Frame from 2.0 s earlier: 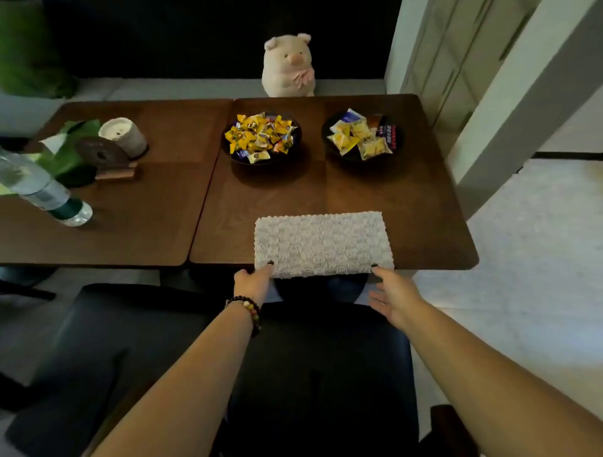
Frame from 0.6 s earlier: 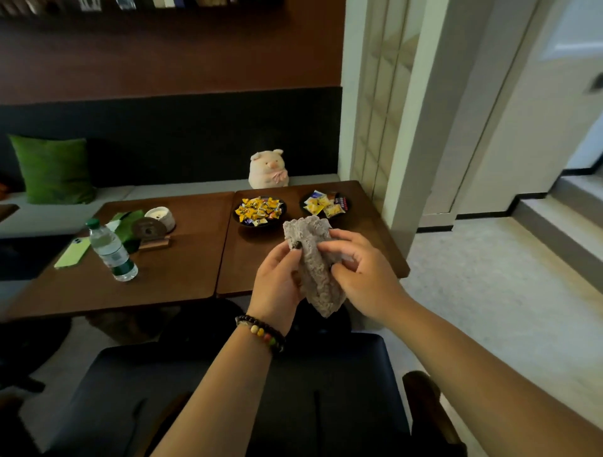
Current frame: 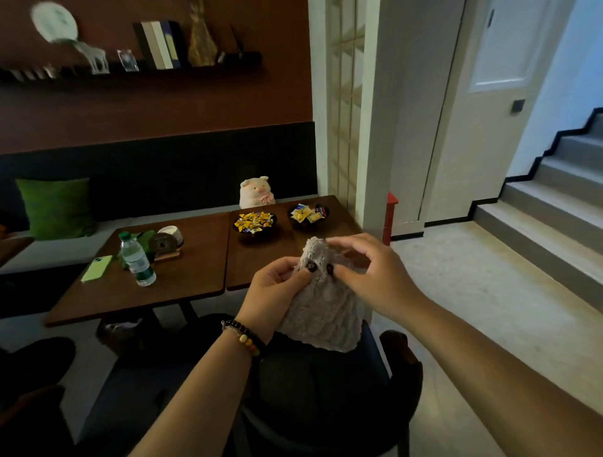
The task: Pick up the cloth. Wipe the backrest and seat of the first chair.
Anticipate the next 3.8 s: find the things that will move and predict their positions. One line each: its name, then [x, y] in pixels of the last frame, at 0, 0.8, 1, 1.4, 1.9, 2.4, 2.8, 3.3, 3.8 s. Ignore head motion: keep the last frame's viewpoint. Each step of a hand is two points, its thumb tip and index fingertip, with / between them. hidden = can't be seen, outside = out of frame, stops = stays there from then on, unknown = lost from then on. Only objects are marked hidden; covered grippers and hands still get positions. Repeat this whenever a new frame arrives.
light gray textured cloth: [323, 302] [492, 373] [487, 397] [501, 376] [428, 350] [406, 348] [409, 348] [403, 339] [402, 329]
left hand: [312, 271]/[315, 267] [511, 364]/[488, 327] [467, 385]/[471, 342] [446, 364]/[429, 341] [409, 369]/[397, 363] [414, 376]/[414, 393] [416, 385]/[416, 406] [423, 388]/[414, 401] [421, 388]/[414, 406]
right hand: [332, 265]/[326, 237] [491, 313]/[508, 312] [491, 355]/[471, 311] [501, 355]/[498, 349] [428, 358]/[430, 340] [412, 359]/[405, 354] [413, 353]/[414, 364] [408, 344]/[407, 353] [403, 335]/[406, 345]

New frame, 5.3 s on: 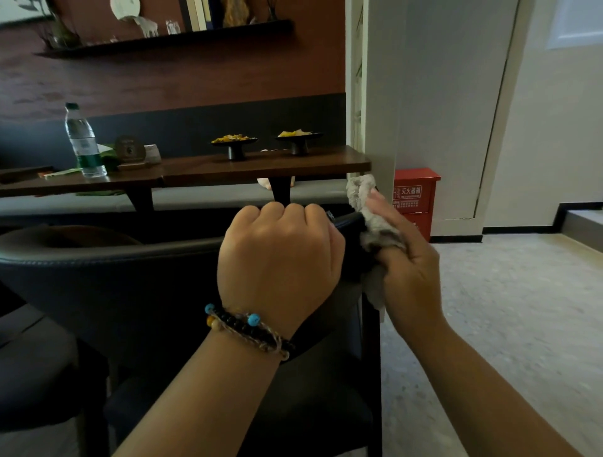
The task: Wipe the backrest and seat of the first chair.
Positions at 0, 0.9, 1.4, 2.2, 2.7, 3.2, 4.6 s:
light gray textured cloth: [373, 231] [384, 236] [359, 244] [371, 279] [365, 307] [355, 218] [263, 216]
left hand: [321, 206]/[301, 245] [322, 207]/[300, 244] [321, 204]/[299, 243] [319, 202]/[299, 243] [326, 218]/[301, 240] [196, 216]/[177, 270] [52, 223]/[83, 264]
right hand: [376, 242]/[365, 205] [363, 240]/[371, 219] [347, 246]/[368, 210] [360, 289]/[372, 257] [351, 315]/[367, 285] [345, 202]/[335, 206] [258, 198]/[250, 223]

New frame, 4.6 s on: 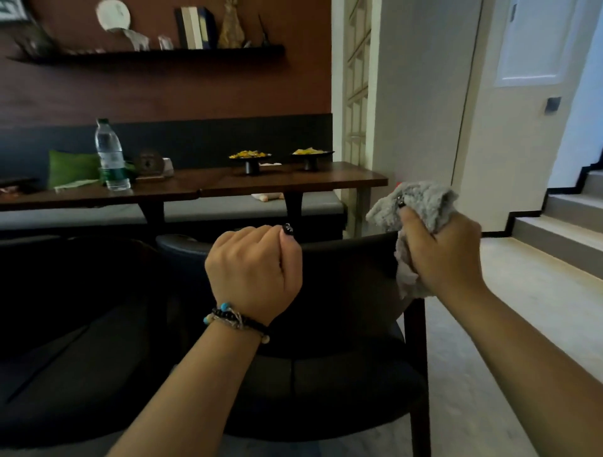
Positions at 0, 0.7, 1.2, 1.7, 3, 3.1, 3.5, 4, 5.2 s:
light gray textured cloth: [415, 219] [354, 234] [380, 242] [321, 261] [290, 264] [255, 259] [194, 232] [203, 226] [375, 243]
left hand: [279, 225]/[280, 256] [280, 225]/[280, 261] [337, 254]/[321, 160] [298, 291]/[311, 242] [290, 234]/[280, 240] [246, 236]/[242, 238] [175, 217]/[189, 217] [186, 208]/[200, 225] [352, 227]/[323, 251]
right hand: [406, 207]/[407, 224] [339, 224]/[344, 213] [355, 196]/[343, 198] [342, 216]/[341, 228] [307, 188]/[292, 188] [281, 197]/[274, 189] [252, 225]/[267, 243] [263, 220]/[267, 230] [357, 259]/[393, 197]

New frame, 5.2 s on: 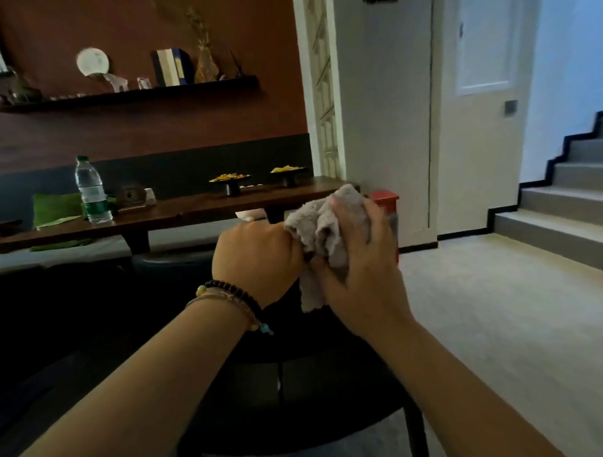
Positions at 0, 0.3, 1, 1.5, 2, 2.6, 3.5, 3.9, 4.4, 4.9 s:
light gray textured cloth: [326, 236] [403, 236] [381, 274] [372, 321] [364, 272] [367, 240] [362, 275] [350, 289] [350, 284] [350, 314]
left hand: [304, 223]/[284, 249] [302, 218]/[286, 259] [297, 215]/[288, 255] [297, 217]/[288, 256] [297, 217]/[289, 254] [297, 215]/[290, 253] [299, 221]/[288, 253] [300, 240]/[293, 234] [290, 267]/[265, 231] [280, 300]/[255, 233]
right hand: [310, 251]/[338, 193] [406, 225]/[403, 227] [383, 277]/[382, 268] [370, 321]/[377, 296] [356, 294]/[368, 258] [367, 235]/[371, 216] [353, 291]/[357, 259] [338, 311]/[334, 283] [347, 312]/[332, 293] [347, 339]/[321, 329]

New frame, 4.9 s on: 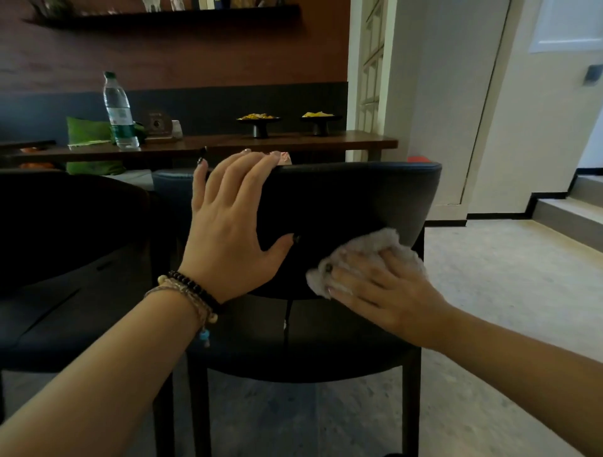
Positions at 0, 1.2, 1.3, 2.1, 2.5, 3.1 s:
light gray textured cloth: [366, 262] [313, 236] [323, 267] [282, 178] [323, 269] [322, 264]
left hand: [295, 231]/[276, 154] [233, 235]/[217, 159] [221, 234]/[215, 158] [216, 230]/[211, 160] stops
right hand: [359, 287]/[333, 272] [305, 269]/[278, 262] [318, 293]/[294, 285] [259, 214]/[245, 189] [318, 297]/[297, 289] [307, 294]/[294, 286]

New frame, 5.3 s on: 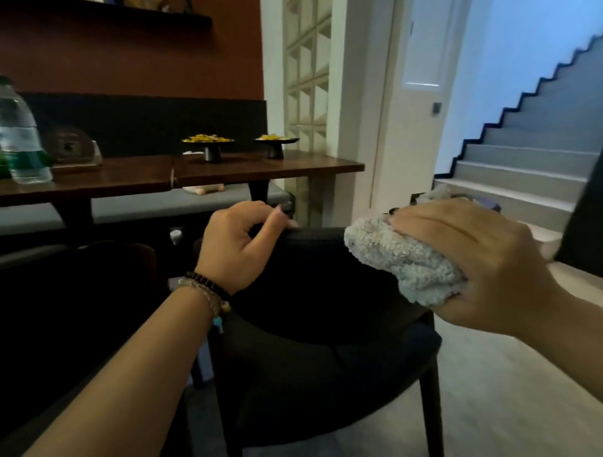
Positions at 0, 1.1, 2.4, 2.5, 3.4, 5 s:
light gray textured cloth: [407, 256] [363, 323] [344, 239] [331, 256] [289, 300] [244, 312]
left hand: [281, 205]/[291, 226] [263, 210]/[272, 236] [237, 213]/[258, 203] [218, 217]/[252, 210] [275, 309]/[255, 272] [217, 301]/[209, 296]
right hand: [394, 264]/[398, 210] [348, 341]/[330, 330] [315, 251]/[299, 236] [307, 285]/[291, 273] [318, 308]/[264, 252] [301, 247]/[334, 236]

